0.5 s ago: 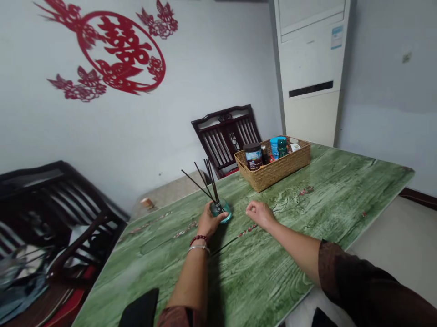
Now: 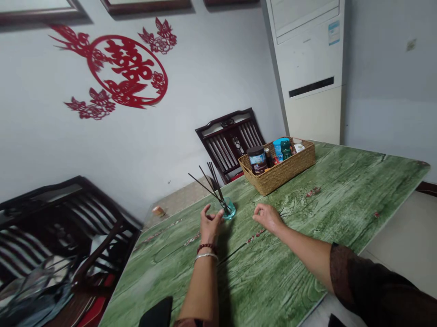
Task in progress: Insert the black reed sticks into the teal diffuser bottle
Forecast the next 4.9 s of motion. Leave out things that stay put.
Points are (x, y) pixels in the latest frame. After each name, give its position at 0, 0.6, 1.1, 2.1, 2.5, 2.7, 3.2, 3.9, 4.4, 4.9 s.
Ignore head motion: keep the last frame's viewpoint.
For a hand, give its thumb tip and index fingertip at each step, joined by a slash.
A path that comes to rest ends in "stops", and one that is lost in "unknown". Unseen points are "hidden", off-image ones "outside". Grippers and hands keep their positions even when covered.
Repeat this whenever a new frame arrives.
teal glass diffuser bottle: (228, 211) (228, 211) (228, 211) (237, 222) (250, 236) (250, 235) (250, 235) (250, 235) (250, 232) (248, 231)
round bottle cap: (209, 254) (209, 254) (209, 254) (209, 254) (209, 254) (210, 252) (212, 245) (243, 224) stops
bunch of black reed sticks: (213, 185) (213, 185) (213, 185) (219, 196) (227, 207) (232, 204) (275, 200) (288, 207) stops
right hand: (254, 217)/(255, 216) (247, 215)/(239, 192) (252, 228)/(243, 208) (225, 205)/(230, 189) (217, 216)/(222, 212) (218, 195)/(225, 204) (263, 201)/(266, 200) (272, 209)/(276, 202) (252, 249)/(245, 219) (246, 246)/(244, 222)

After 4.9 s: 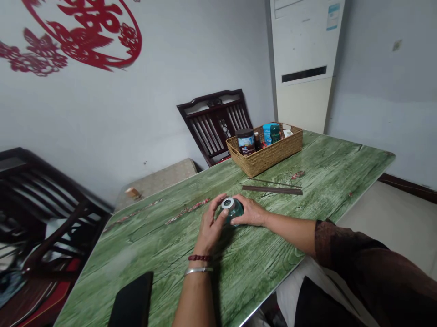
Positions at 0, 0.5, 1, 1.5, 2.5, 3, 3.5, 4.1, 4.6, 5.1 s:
teal glass diffuser bottle: (234, 211) (232, 213) (230, 214) (225, 217) (224, 221) (224, 221) (224, 221) (223, 216) stops
round bottle cap: (228, 203) (228, 205) (224, 207) (218, 211) stops
left hand: (229, 208)/(226, 196) (235, 209)/(222, 192) (232, 208)/(222, 197) (221, 215)/(223, 204) (202, 238)/(200, 258) (215, 235)/(206, 253) (199, 217)/(193, 210) (223, 215)/(219, 200) (201, 214)/(205, 198) (193, 213)/(202, 199)
right hand: (230, 224)/(229, 202) (230, 227)/(229, 204) (227, 227)/(227, 205) (222, 230)/(220, 209) (244, 203)/(259, 213) (238, 215)/(257, 219) (227, 224)/(232, 205) (221, 233)/(221, 209) stops

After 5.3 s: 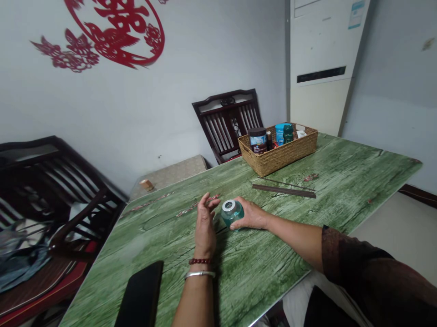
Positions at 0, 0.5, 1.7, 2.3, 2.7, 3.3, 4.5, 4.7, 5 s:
round bottle cap: (229, 206) (229, 206) (200, 213) (202, 219) (204, 223) stops
black reed stick: hidden hidden hidden hidden hidden hidden (242, 163) (229, 172) (212, 189)
left hand: (203, 205)/(210, 193) (209, 206)/(211, 192) (208, 211)/(203, 203) (223, 209)/(215, 196) (238, 215)/(230, 200) (239, 216)/(230, 200) stops
right hand: (230, 230)/(229, 205) (229, 230)/(230, 204) (230, 231)/(230, 205) (231, 230)/(230, 204) (245, 205)/(239, 192) (274, 189)/(273, 190) (237, 167)/(240, 166) (226, 175)/(230, 174) (222, 192)/(223, 191)

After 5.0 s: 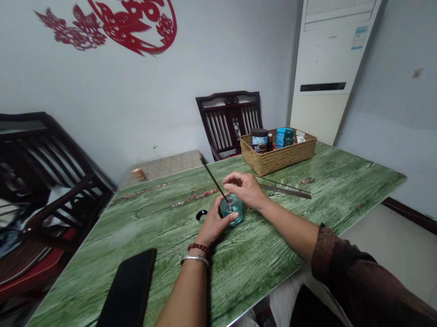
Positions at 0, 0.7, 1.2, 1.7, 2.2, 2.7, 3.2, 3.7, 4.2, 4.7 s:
black reed stick: hidden hidden hidden (279, 194) (250, 149) (222, 175) (208, 176) stops
right hand: (225, 184)/(226, 183) (271, 194)/(271, 194) (272, 194)/(270, 192) (277, 189)/(276, 191) (243, 160)/(242, 157) (222, 185)/(220, 182) (278, 187)/(275, 185) (278, 191)/(274, 191) (275, 190)/(275, 188) (276, 194)/(276, 194)

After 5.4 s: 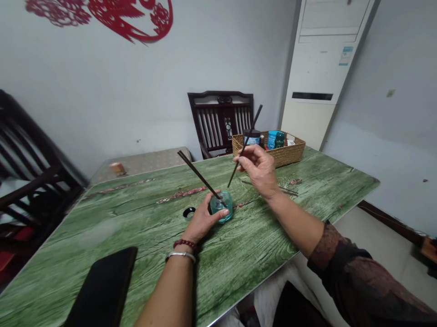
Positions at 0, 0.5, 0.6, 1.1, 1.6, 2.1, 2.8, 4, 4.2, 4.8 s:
black reed stick: (244, 146) (215, 168) (214, 172) (203, 170) (203, 170) (203, 170) (203, 170) hidden hidden hidden
black reed stick: hidden hidden hidden hidden hidden (268, 193) (248, 148) (203, 173) (203, 173) hidden
black reed stick: hidden hidden hidden hidden hidden hidden hidden hidden (258, 185) (266, 194)
right hand: (237, 158)/(238, 156) (216, 179)/(215, 176) (217, 181)/(216, 178) (270, 185)/(265, 184) (268, 187)/(265, 187) (268, 191)/(268, 192) (245, 159)/(246, 157) (253, 173)/(251, 175) (274, 177)/(270, 177) (269, 190)/(269, 189)

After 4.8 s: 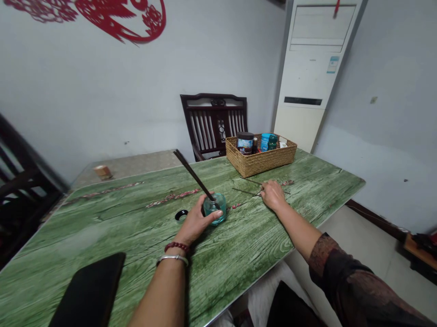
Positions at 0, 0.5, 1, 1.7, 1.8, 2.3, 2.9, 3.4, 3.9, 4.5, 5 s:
teal glass diffuser bottle: (214, 208) (215, 209) (215, 208) (215, 209) (215, 209) (215, 209) (215, 209) (215, 208) (215, 209) (215, 210) (212, 199)
black reed stick: (259, 195) (255, 201) (250, 175) (211, 172) (211, 173) (199, 175) hidden hidden hidden hidden hidden
black reed stick: (259, 183) (259, 183) (259, 183) (259, 183) (259, 183) (263, 185) (263, 189) (251, 168) (214, 168) stops
left hand: (223, 211)/(215, 195) (222, 211)/(215, 194) (222, 212)/(215, 194) (222, 211)/(216, 194) (222, 211)/(215, 194) (222, 211)/(215, 195) (222, 211)/(215, 195) (222, 212)/(214, 195) (222, 211)/(215, 194) (223, 214)/(215, 195) (219, 202)/(210, 191)
right hand: (262, 192)/(262, 190) (255, 205)/(257, 203) (249, 177)/(249, 175) (209, 179)/(209, 175) (210, 184)/(210, 180) (269, 181)/(267, 178) (264, 190)/(265, 189) (252, 170)/(251, 165) (212, 168)/(217, 166) (221, 193)/(219, 189) (237, 191)/(235, 188)

